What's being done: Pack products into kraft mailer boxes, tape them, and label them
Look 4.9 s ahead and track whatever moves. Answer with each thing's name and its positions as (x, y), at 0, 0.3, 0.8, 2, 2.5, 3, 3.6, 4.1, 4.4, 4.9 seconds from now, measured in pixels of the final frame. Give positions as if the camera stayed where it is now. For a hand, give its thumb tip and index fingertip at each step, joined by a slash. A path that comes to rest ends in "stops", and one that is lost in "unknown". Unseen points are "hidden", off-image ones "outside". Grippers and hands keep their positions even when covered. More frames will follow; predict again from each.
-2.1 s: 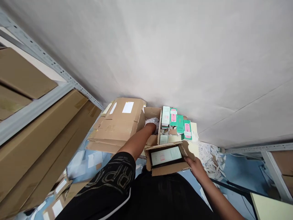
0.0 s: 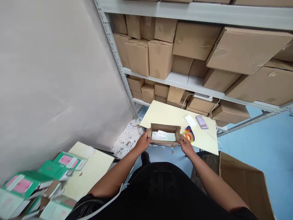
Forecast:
small kraft mailer box: (165, 134) (164, 121) (167, 115) (167, 113) (167, 113) (164, 111) stops
blue and orange tape dispenser with yellow roll: (189, 134) (189, 134) (189, 134) (185, 134) (188, 133) (168, 112) (165, 113) (166, 113) (165, 113) (165, 111)
white packing filler: (160, 134) (160, 119) (164, 115) hidden hidden hidden hidden hidden hidden hidden
left hand: (150, 137)/(150, 128) (153, 119)/(154, 114) (158, 113)/(160, 112) (161, 113)/(162, 113) (163, 113)/(165, 113) (160, 105)/(163, 110) (161, 110)/(161, 112) (153, 113)/(155, 114) (156, 115)/(155, 113) (163, 120)/(162, 110)
right hand: (179, 139)/(177, 135) (175, 125)/(175, 122) (171, 126)/(176, 117) (183, 126)/(185, 123) (190, 129)/(191, 127) (171, 111)/(169, 104) (169, 112)/(166, 106) (171, 114)/(168, 107) (170, 114)/(167, 108) (169, 112)/(167, 108)

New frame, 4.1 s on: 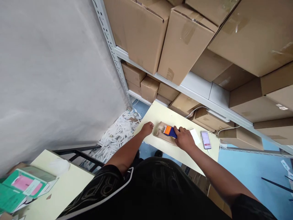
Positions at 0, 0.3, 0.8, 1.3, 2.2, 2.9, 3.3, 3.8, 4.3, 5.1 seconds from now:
small kraft mailer box: (167, 133) (167, 133) (167, 133) (172, 134) (172, 133) (172, 133) (173, 129) (174, 129) (174, 129) (168, 127)
blue and orange tape dispenser with yellow roll: (170, 131) (169, 131) (169, 130) (185, 136) (190, 151) (192, 150) (188, 149) (190, 150) (183, 162) (173, 153)
left hand: (153, 125)/(154, 127) (156, 129)/(155, 124) (165, 139)/(164, 125) (164, 138)/(164, 124) (161, 139)/(158, 123) (162, 129)/(159, 129) (163, 124)/(159, 123) (183, 141)/(180, 147) (183, 145)/(181, 147) (180, 134)/(183, 132)
right hand: (177, 138)/(175, 127) (175, 137)/(174, 126) (175, 134)/(173, 126) (192, 142)/(188, 132) (192, 151)/(192, 144) (179, 138)/(180, 137) (188, 147)/(191, 144) (192, 154)/(194, 148) (187, 166)/(189, 157) (174, 158)/(174, 153)

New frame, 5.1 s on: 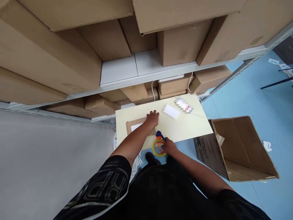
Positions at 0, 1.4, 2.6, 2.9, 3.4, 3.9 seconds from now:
blue and orange tape dispenser with yellow roll: (159, 145) hidden (156, 127) (160, 148) (157, 131) (164, 148)
left hand: (155, 123)/(158, 118) (151, 140)/(141, 127) (146, 147)/(143, 131) (150, 141)/(142, 127) (143, 141)/(141, 127) (144, 139)/(141, 126)

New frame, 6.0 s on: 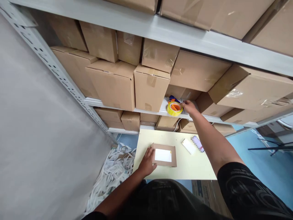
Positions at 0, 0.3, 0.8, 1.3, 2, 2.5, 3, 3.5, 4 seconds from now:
small kraft mailer box: (164, 155) (163, 155) (166, 153) (167, 151) stops
white shipping label: (189, 146) (189, 146) (189, 146) (189, 146) (185, 142) (187, 144) (189, 144) (178, 140) (183, 137)
left hand: (155, 165)/(154, 149) (152, 165)/(150, 155) (155, 159)/(154, 151) (167, 153)/(167, 151) (196, 152)/(194, 148) (194, 150)/(193, 151) (188, 139)/(187, 138) (179, 136)/(177, 137) (188, 132)/(186, 136)
right hand: (181, 105)/(182, 104) (184, 151)/(181, 153) (184, 150)/(178, 153) (186, 159)/(183, 163) (205, 166)/(203, 169) (206, 166)/(204, 169) (199, 152)/(196, 151) (187, 144)/(186, 137) (189, 144)/(188, 135)

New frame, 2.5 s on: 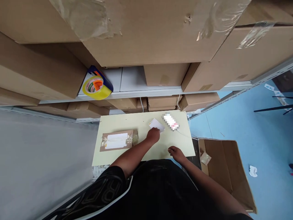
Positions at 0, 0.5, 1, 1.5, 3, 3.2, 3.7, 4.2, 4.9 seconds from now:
white shipping label: (157, 125) (157, 126) (147, 122) (133, 124) (101, 151) (104, 148) (110, 147) (113, 148) (117, 148)
left hand: (159, 133)/(159, 134) (149, 123)/(149, 122) (139, 120)/(139, 121) (128, 121)/(126, 127) (74, 178)/(76, 179) (80, 174)/(81, 175) (87, 171)/(89, 172) (90, 170)/(93, 171) (95, 170)/(97, 170)
right hand: (169, 150)/(168, 151) (162, 136)/(160, 135) (153, 126)/(154, 118) (140, 132)/(143, 120) (82, 170)/(90, 165) (87, 167)/(94, 163) (94, 164)/(99, 161) (98, 164)/(103, 162) (103, 163)/(108, 162)

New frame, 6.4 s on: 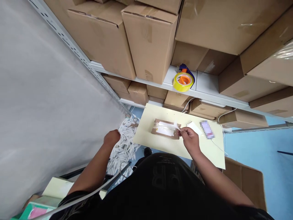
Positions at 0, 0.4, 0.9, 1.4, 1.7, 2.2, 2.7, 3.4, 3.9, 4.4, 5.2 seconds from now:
small kraft mailer box: (166, 129) (166, 129) (166, 129) (167, 128) (166, 128) (181, 122) (256, 154) outside (260, 206) hidden hidden
white shipping label: (173, 126) (168, 129) (167, 128) (165, 128) (165, 128) (180, 122) (250, 151) outside (261, 210) hidden hidden
left hand: (123, 134)/(121, 136) (162, 128)/(159, 130) (159, 128)/(159, 130) (159, 129)/(162, 125) (157, 128)/(155, 122) (169, 119)/(170, 115) (246, 144)/(240, 138) outside (287, 175)/(273, 171) (227, 159)/(222, 158) outside/(127, 219)
right hand: (181, 130)/(180, 131) (179, 136)/(177, 135) (174, 132)/(174, 136) (173, 132)/(173, 127) (177, 132)/(178, 129) (198, 132)/(193, 129) (284, 179)/(261, 166) outside outside/(277, 216) (262, 179)/(252, 176) (161, 185)/(160, 179)

